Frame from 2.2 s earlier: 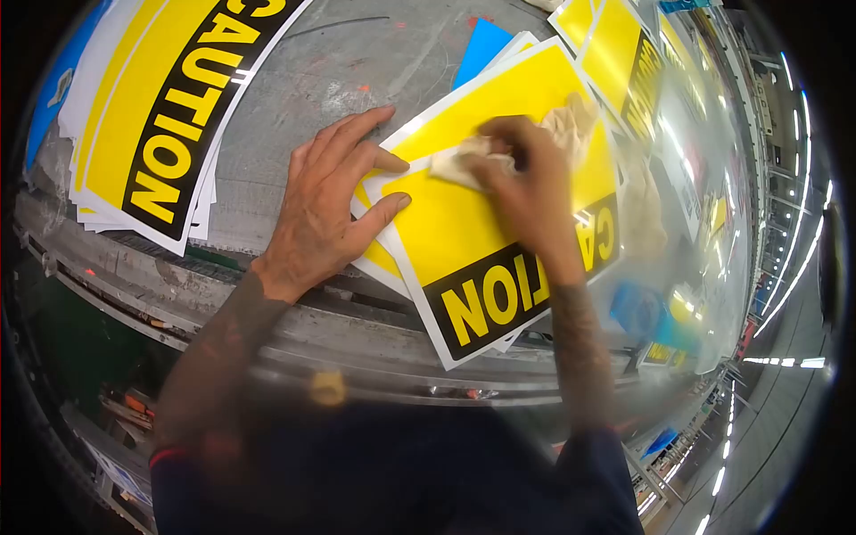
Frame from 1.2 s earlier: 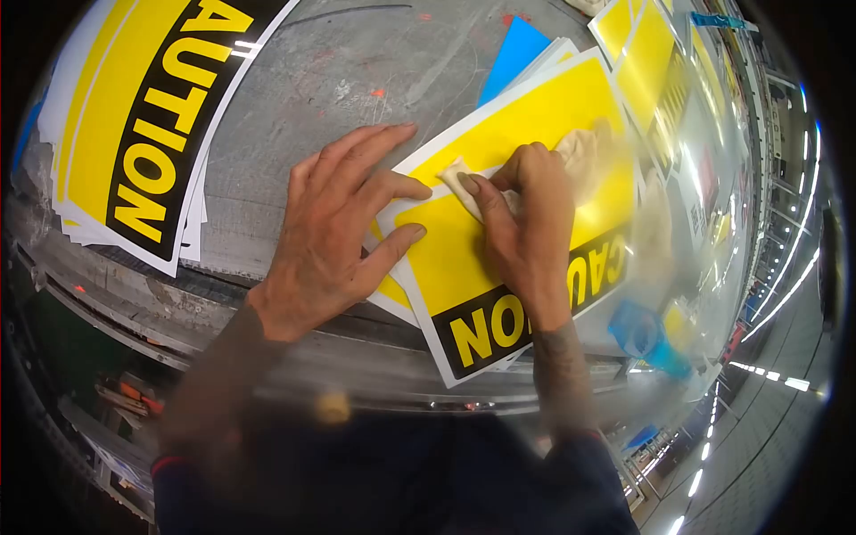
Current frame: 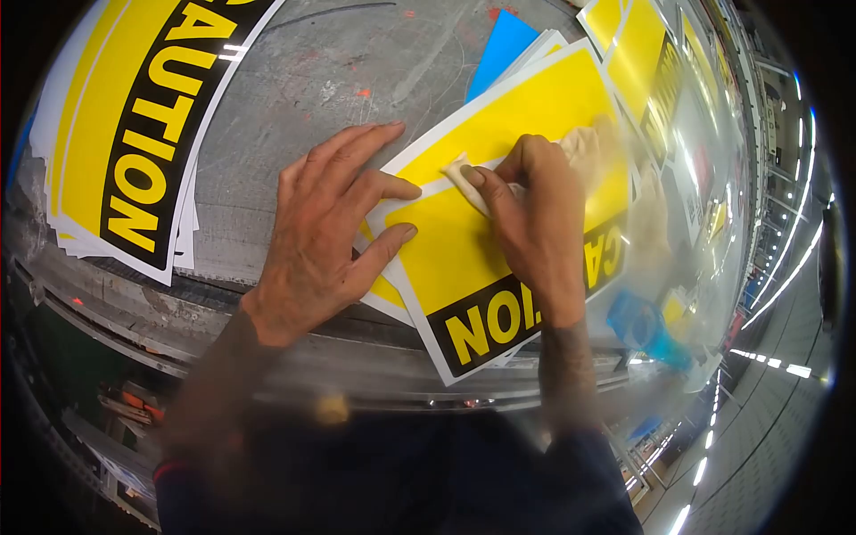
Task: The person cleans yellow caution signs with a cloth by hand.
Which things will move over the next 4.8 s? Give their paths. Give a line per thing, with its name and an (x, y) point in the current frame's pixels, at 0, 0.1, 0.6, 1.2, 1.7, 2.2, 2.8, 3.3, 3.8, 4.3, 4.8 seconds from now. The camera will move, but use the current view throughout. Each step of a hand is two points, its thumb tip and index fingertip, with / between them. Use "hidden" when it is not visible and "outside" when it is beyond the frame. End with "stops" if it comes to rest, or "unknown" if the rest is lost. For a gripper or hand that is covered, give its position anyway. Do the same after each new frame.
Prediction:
cream wiping cloth: (572, 155) (566, 159) (572, 155) (501, 134) (485, 145) (499, 144) (486, 143) (566, 143) (469, 206) (602, 149) (590, 152)
yellow caution sign: (506, 246) (506, 246) (508, 245) (510, 242) (508, 247) (509, 247) (508, 252) (520, 262) (527, 276) (505, 240) (520, 271)
right hand: (474, 177)/(502, 177) (464, 187)/(491, 187) (467, 178)/(496, 180) (453, 161)/(477, 56) (428, 177)/(432, 71) (446, 173)/(455, 68) (436, 166)/(442, 64) (532, 183)/(566, 136) (480, 246)/(475, 197) (543, 178)/(590, 139) (575, 190)/(601, 158)

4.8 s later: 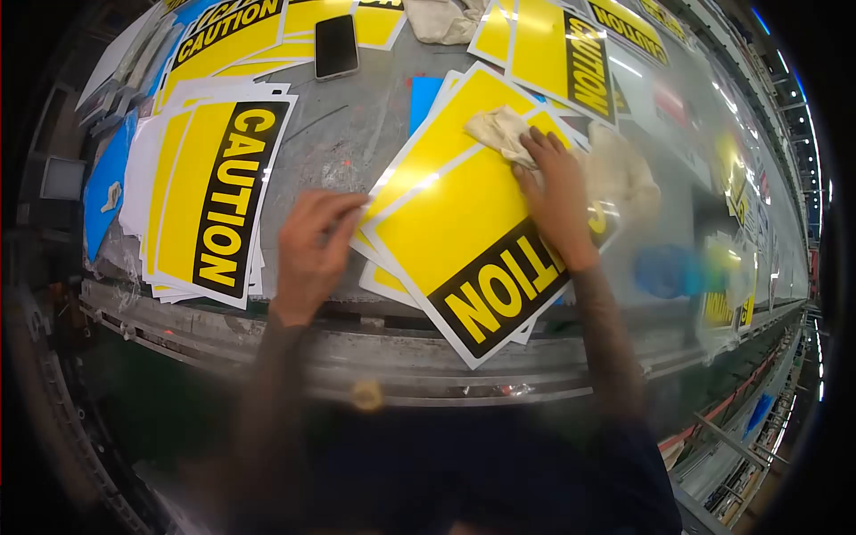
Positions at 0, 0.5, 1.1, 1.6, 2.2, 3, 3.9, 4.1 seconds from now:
cream wiping cloth: (511, 136) (508, 137) (506, 137) (506, 138) (505, 137) (506, 137) (454, 177) (430, 218)
yellow caution sign: (481, 238) (481, 207) (478, 202) (476, 202) (476, 202) (477, 202) (474, 218) (486, 215)
left hand: (356, 213)/(360, 196) (403, 222)/(414, 203) (398, 223)/(420, 198) (397, 223)/(420, 198) (398, 223)/(420, 197) (397, 220)/(418, 200) (375, 250)/(353, 174) (362, 252)/(347, 171)
right hand: (517, 170)/(522, 136) (519, 173)/(522, 138) (517, 172)/(519, 138) (516, 171)/(520, 138) (516, 172)/(519, 138) (516, 172)/(517, 138) (460, 211)/(440, 192) (395, 258)/(376, 241)

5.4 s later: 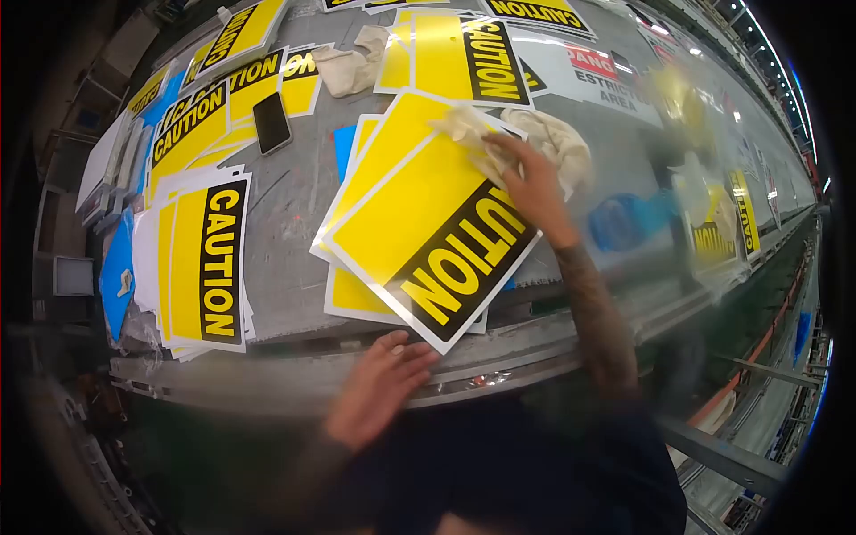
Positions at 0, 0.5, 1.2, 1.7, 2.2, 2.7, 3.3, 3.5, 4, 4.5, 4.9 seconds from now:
cream wiping cloth: (484, 142) (467, 170) (400, 204) (424, 122) (443, 158) (421, 136) (475, 202) (438, 263) (466, 210) (524, 174) (528, 157)
yellow caution sign: (431, 230) (430, 227) (391, 230) (383, 229) (391, 228) (390, 229) (374, 229) (382, 228) (359, 243) (200, 261) (201, 270)
left hand: (397, 348)/(411, 333) (386, 336)/(404, 327) (361, 316)/(352, 288) (365, 317)/(359, 297) (361, 315)/(353, 295) (359, 315)/(353, 293) (336, 296)/(353, 282) (341, 297)/(355, 282) (329, 311)/(342, 296) (189, 329)/(200, 328) (269, 284)/(259, 270)
right hand: (502, 171)/(486, 143) (467, 201)/(471, 168) (409, 220)/(384, 209) (432, 133)/(427, 112) (454, 177)/(454, 153) (428, 160)/(428, 134) (461, 223)/(436, 193) (414, 337)/(378, 320) (445, 241)/(431, 212) (520, 195)/(516, 179) (546, 151)/(545, 123)

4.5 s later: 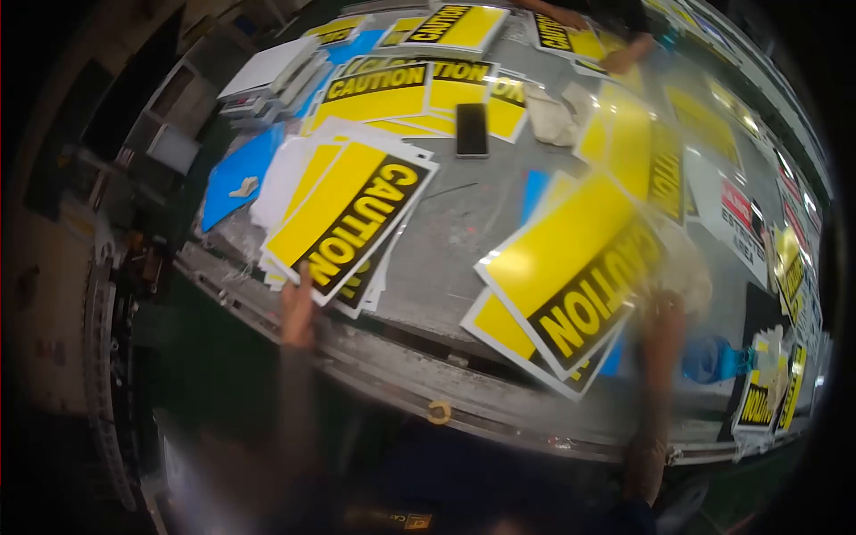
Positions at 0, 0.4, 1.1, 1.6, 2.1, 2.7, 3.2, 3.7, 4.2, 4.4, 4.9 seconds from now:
cream wiping cloth: (662, 288) (678, 280) (632, 283) (590, 250) (593, 246) (600, 243) (600, 244) (600, 246) (591, 250) (590, 249) (576, 269)
yellow caution sign: (575, 267) (575, 267) (567, 264) (567, 268) (581, 269) (592, 268) (591, 267) (592, 268) (571, 271) (567, 272) (557, 295)
left hand: (305, 268)/(312, 271) (431, 277)/(422, 258) (493, 262)/(480, 227) (480, 254)/(475, 223) (490, 245)/(494, 215) (508, 219)/(519, 204) (503, 213)/(512, 192) (503, 213)/(515, 191) (475, 240)/(465, 213) (471, 256)/(463, 239) (480, 276)/(482, 265)
right hand: (652, 304)/(655, 289) (692, 282)/(699, 259) (640, 275)/(649, 256) (591, 260)/(606, 234) (593, 257)/(610, 229) (599, 255)/(611, 227) (599, 255)/(609, 228) (599, 254)/(612, 228) (592, 257)/(606, 231) (592, 260)/(601, 239) (557, 283)/(554, 255)

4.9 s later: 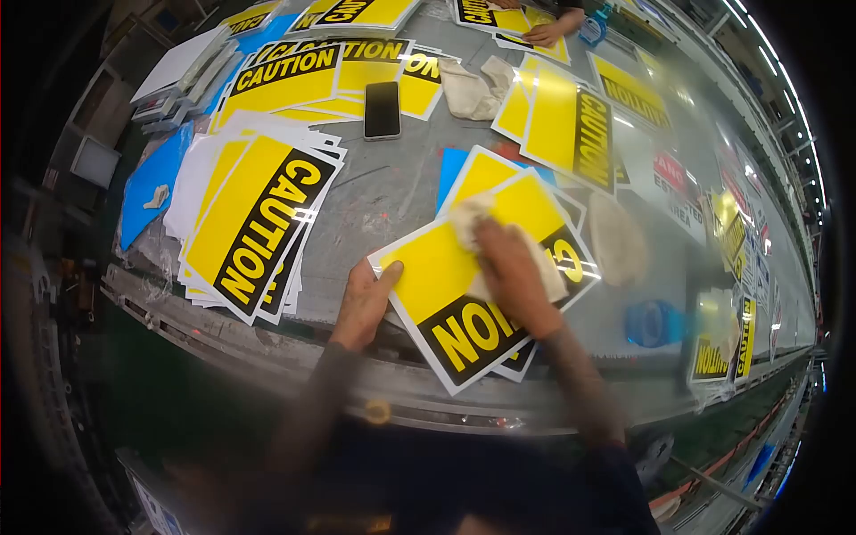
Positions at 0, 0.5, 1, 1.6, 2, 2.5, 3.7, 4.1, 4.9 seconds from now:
cream wiping cloth: (502, 247) (461, 255) (450, 261) (461, 247) (458, 268) (479, 260) (483, 268) stops
yellow caution sign: (484, 274) (479, 274) (475, 270) (473, 271) (467, 273) (481, 273) (495, 268) (495, 268) (491, 276)
left hand: (399, 264)/(400, 252) (396, 268)/(405, 256) (402, 283)/(411, 254) (403, 282)/(412, 253) (406, 271)/(409, 251) (406, 282)/(409, 261) stops
right hand: (482, 264)/(476, 235) (444, 260)/(429, 241) (420, 286)/(406, 263) (451, 260)/(437, 243) (434, 279)/(426, 259) (470, 275)/(468, 259) stops

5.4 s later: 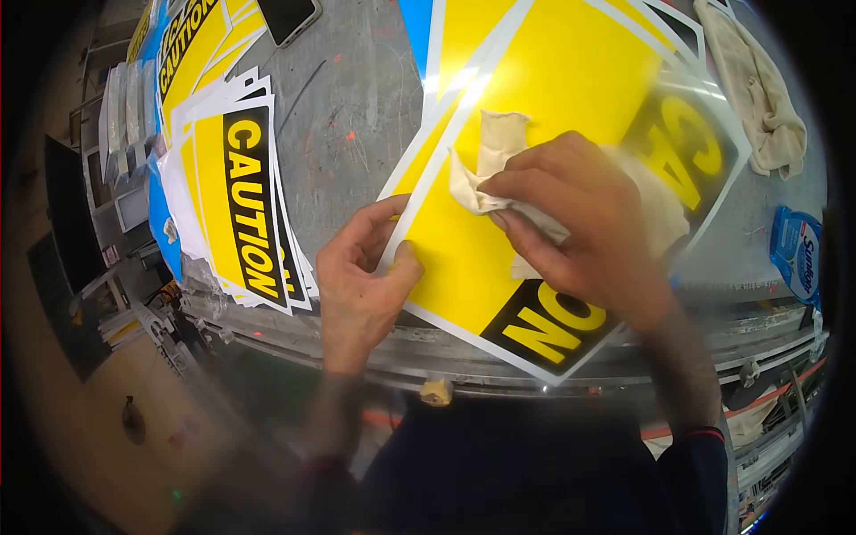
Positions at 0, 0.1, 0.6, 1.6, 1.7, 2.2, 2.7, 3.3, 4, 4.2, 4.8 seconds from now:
cream wiping cloth: (532, 194) (532, 194) (532, 194) (532, 195) (533, 194) (536, 198) (536, 199) (564, 182) (507, 238) (502, 238) (543, 226)
yellow caution sign: (562, 181) (561, 181) (561, 181) (564, 183) (565, 182) (571, 183) (570, 185) (550, 204) (527, 222) (527, 225) (543, 212)
left hand: (414, 247)/(407, 204) (415, 248)/(407, 204) (415, 250)/(405, 203) (418, 237)/(407, 200) (418, 236)/(407, 200) (434, 232)/(406, 161) (440, 235)/(406, 160) (335, 271)/(417, 224) (393, 268)/(414, 227) (393, 271)/(412, 227) (379, 263)/(418, 229)
right hand: (517, 216)/(499, 187) (517, 217)/(498, 188) (516, 217)/(499, 189) (506, 217)/(501, 194) (507, 216)/(502, 194) (506, 216)/(503, 195) (505, 219)/(504, 195) (490, 224)/(459, 160) (446, 265)/(420, 221) (443, 285)/(412, 245) (471, 252)/(425, 215)

